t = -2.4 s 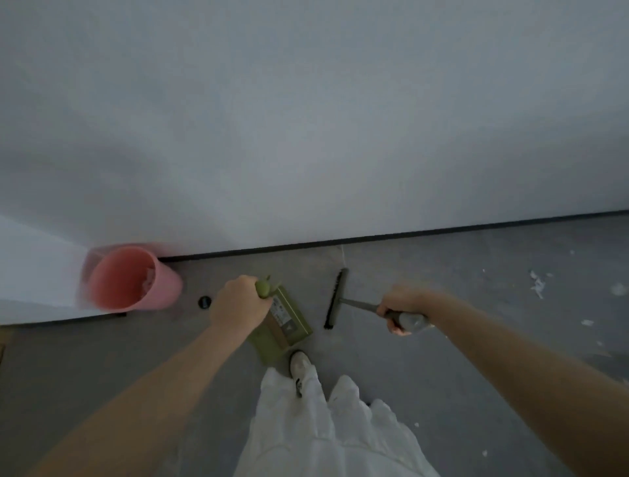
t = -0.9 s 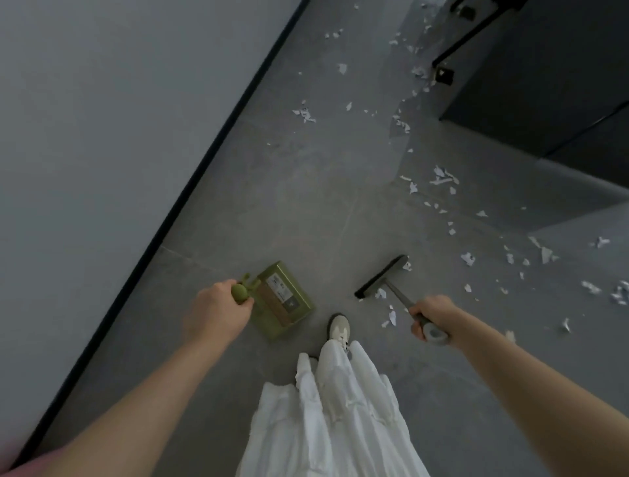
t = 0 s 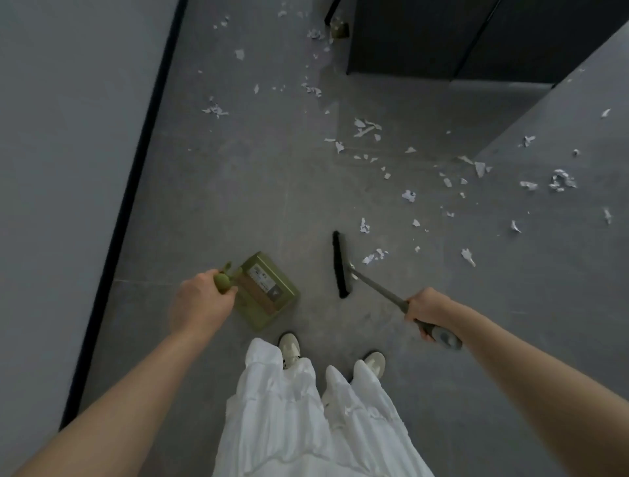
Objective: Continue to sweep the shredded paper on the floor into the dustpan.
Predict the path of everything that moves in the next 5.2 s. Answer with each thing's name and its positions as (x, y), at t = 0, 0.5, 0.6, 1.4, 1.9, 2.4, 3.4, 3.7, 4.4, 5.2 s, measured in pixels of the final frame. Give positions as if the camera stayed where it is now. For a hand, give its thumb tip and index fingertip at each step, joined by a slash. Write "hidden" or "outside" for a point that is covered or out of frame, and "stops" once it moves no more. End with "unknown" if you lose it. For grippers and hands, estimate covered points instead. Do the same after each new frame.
green long-handled dustpan: (262, 290) (356, 277) (370, 269) (398, 194) (482, 189) (579, 200) (619, 171) outside outside outside
grey broom: (352, 270) (447, 251) (439, 243) (467, 183) (558, 204) (624, 218) outside outside outside outside
pile of shredded white paper: (371, 256) (450, 222) (450, 222) (450, 222) (515, 214) outside outside outside outside outside
left hand: (233, 285)/(224, 283) (328, 290)/(316, 289) (341, 284)/(329, 281) (376, 196)/(368, 195) (462, 186)/(454, 184) (561, 187)/(551, 184) (601, 151)/(594, 151) (609, 140)/(604, 140) outside outside
right hand: (410, 316)/(412, 324) (501, 305)/(493, 310) (499, 291)/(489, 297) (497, 216)/(499, 226) (592, 242)/(586, 253) outside outside outside outside outside

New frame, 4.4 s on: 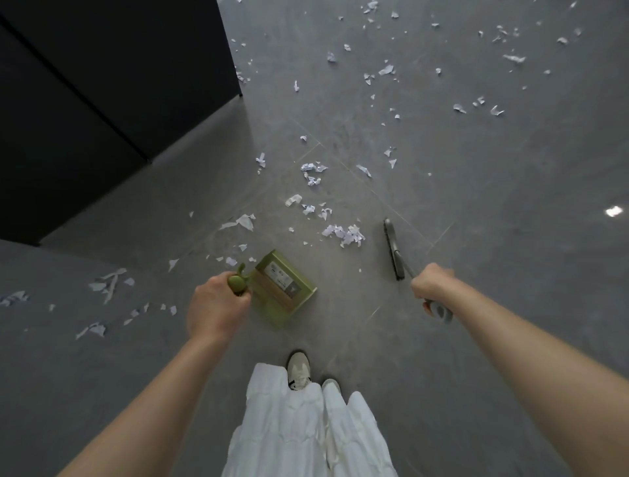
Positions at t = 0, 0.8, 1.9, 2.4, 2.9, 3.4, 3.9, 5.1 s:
green long-handled dustpan: (279, 286) (298, 257) (290, 282) (295, 265) (285, 218) (335, 187) (385, 145) (455, 41)
grey broom: (399, 256) (332, 253) (310, 267) (348, 228) (342, 213) (388, 165) (440, 130) (505, 43)
pile of shredded white paper: (344, 234) (301, 245) (292, 271) (294, 259) (275, 216) (321, 186) (370, 148) (436, 54)
left hand: (245, 286)/(245, 288) (275, 254)/(270, 251) (267, 278)/(266, 278) (259, 263)/(255, 268) (256, 234)/(244, 238) (306, 202)/(292, 210) (358, 151)/(347, 156) (435, 38)/(426, 42)
right hand: (422, 288)/(424, 301) (386, 289)/(383, 293) (374, 308)/(368, 316) (409, 271)/(402, 276) (408, 219)/(401, 232) (439, 178)/(443, 173) (489, 148)/(481, 161) (551, 51)/(543, 65)

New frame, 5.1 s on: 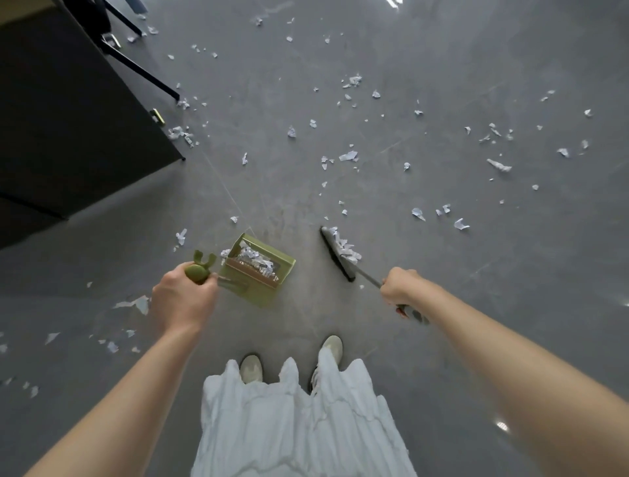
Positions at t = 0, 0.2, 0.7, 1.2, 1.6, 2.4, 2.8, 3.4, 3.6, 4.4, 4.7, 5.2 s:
green long-handled dustpan: (255, 268) (280, 256) (307, 230) (327, 223) (349, 209) (357, 156) (357, 148) (339, 141) (341, 140) (382, 122) (422, 117) (489, 121)
grey broom: (347, 261) (366, 255) (385, 251) (400, 211) (457, 209) (415, 143) (390, 134) (378, 117) (372, 128) (457, 120) (524, 141) (583, 150)
pile of shredded white paper: (255, 260) (281, 248) (309, 222) (329, 213) (351, 201) (361, 150) (361, 140) (342, 134) (343, 133) (385, 117) (425, 111) (493, 117)
left hand: (213, 272)/(205, 271) (239, 259)/(230, 260) (266, 229)/(258, 229) (290, 217)/(283, 214) (311, 200)/(306, 204) (326, 143)/(324, 148) (329, 136)/(327, 141) (308, 136)/(305, 138) (311, 134)/(308, 136) (354, 115)/(353, 118) (394, 105)/(392, 107) (461, 107)/(458, 110)
right hand: (391, 295)/(387, 302) (421, 290)/(415, 298) (457, 288)/(445, 287) (454, 254)/(439, 250) (498, 252)/(493, 264) (445, 178)/(439, 184) (436, 156)/(427, 168) (417, 142)/(412, 148) (420, 153)/(414, 159) (501, 151)/(494, 162) (551, 173)/(550, 170) (607, 179)/(609, 173)

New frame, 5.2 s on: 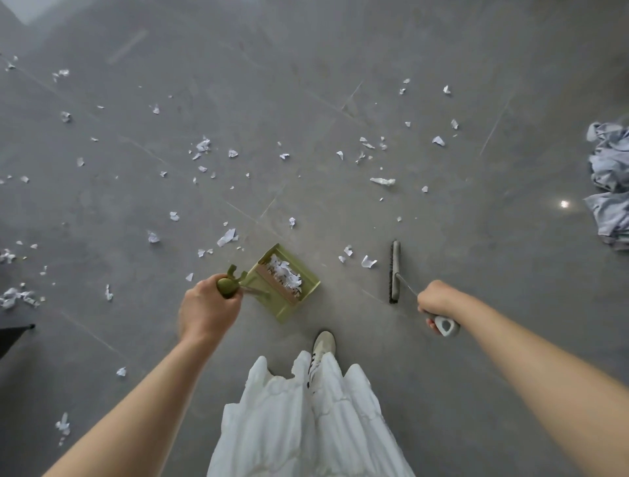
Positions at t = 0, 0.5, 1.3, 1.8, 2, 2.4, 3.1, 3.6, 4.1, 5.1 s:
green long-handled dustpan: (281, 282) (291, 256) (252, 229) (256, 224) (259, 219) (288, 195) (386, 144) (392, 117) (379, 95) (368, 69)
grey broom: (398, 275) (350, 237) (299, 194) (279, 214) (292, 196) (373, 175) (485, 162) (460, 110) (462, 81) (405, 60)
pile of shredded white paper: (285, 274) (295, 249) (256, 221) (258, 217) (261, 212) (292, 187) (389, 138) (395, 110) (383, 90) (370, 65)
left hand: (237, 286)/(235, 290) (255, 258)/(255, 261) (216, 242)/(216, 244) (223, 230)/(221, 231) (229, 226)/(228, 227) (258, 199)/(257, 203) (352, 139)/(349, 143) (361, 114)/(357, 118) (344, 88)/(342, 92) (338, 65)/(336, 68)
right hand: (433, 309)/(429, 311) (379, 283)/(380, 288) (334, 230)/(333, 237) (337, 237)/(333, 248) (348, 228)/(344, 242) (411, 209)/(411, 216) (511, 181)/(510, 176) (473, 131)/(474, 124) (478, 104)/(476, 101) (450, 91)/(443, 96)

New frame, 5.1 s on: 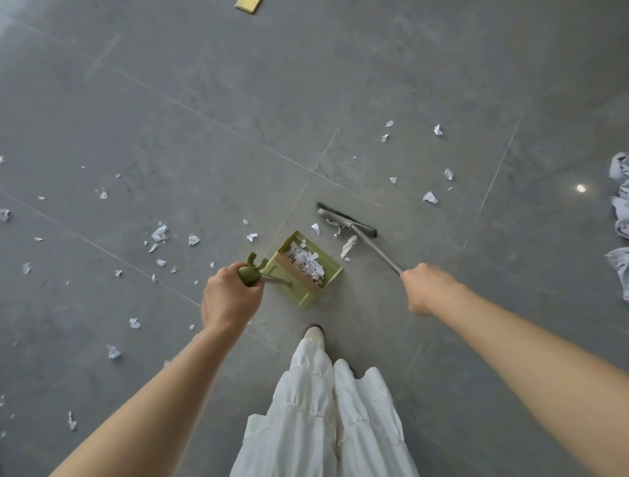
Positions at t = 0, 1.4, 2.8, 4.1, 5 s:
green long-handled dustpan: (302, 268) (301, 269) (412, 113) (364, 99) (231, 229)
grey broom: (358, 231) (332, 254) (515, 102) (448, 45) (320, 159)
pile of shredded white paper: (306, 261) (307, 260) (415, 104) (365, 90) (232, 218)
left hand: (257, 275)/(257, 275) (263, 271)/(263, 275) (369, 126)/(366, 131) (330, 120)/(322, 127) (177, 270)/(171, 276)
right hand: (419, 296)/(412, 286) (407, 306)/(400, 317) (526, 126)/(528, 125) (478, 78)/(483, 80) (354, 184)/(354, 194)

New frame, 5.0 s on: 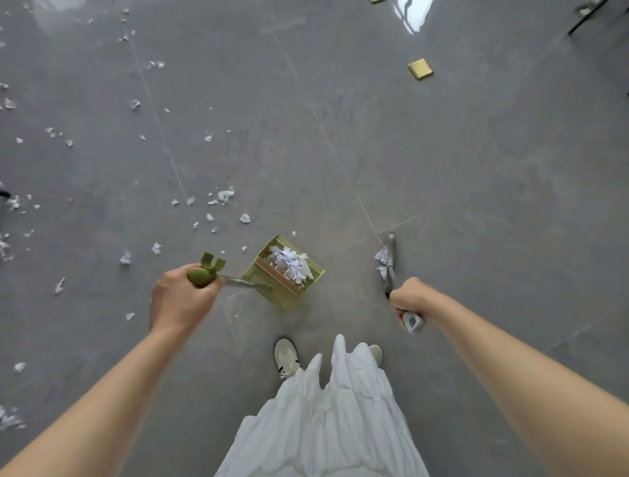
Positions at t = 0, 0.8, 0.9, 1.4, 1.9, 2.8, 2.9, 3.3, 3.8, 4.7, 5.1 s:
green long-handled dustpan: (283, 271) (175, 312) (179, 311) (189, 305) (188, 300) (189, 310) (185, 309) (140, 306) (31, 329) outside (20, 244)
grey broom: (391, 268) (234, 258) (237, 252) (246, 228) (214, 280) (213, 283) (210, 278) (191, 258) (145, 313) (111, 282) (127, 188)
pile of shredded white paper: (290, 264) (180, 302) (184, 301) (193, 295) (190, 289) (187, 298) (183, 297) (134, 293) (17, 319) outside (5, 236)
left hand: (222, 277)/(215, 278) (119, 335)/(112, 336) (122, 337)/(115, 338) (147, 331)/(143, 332) (154, 321)/(150, 323) (156, 338)/(152, 350) (150, 339)/(145, 356) (99, 353)/(102, 369) outside outside outside
right hand: (405, 308)/(399, 318) (274, 268)/(268, 262) (274, 264)/(268, 262) (293, 249)/(297, 255) (283, 273)/(285, 277) (279, 283)/(283, 291) (277, 275)/(281, 283) (255, 254)/(262, 261) (211, 293)/(219, 295) (180, 250)/(181, 246) (184, 145)/(180, 142)

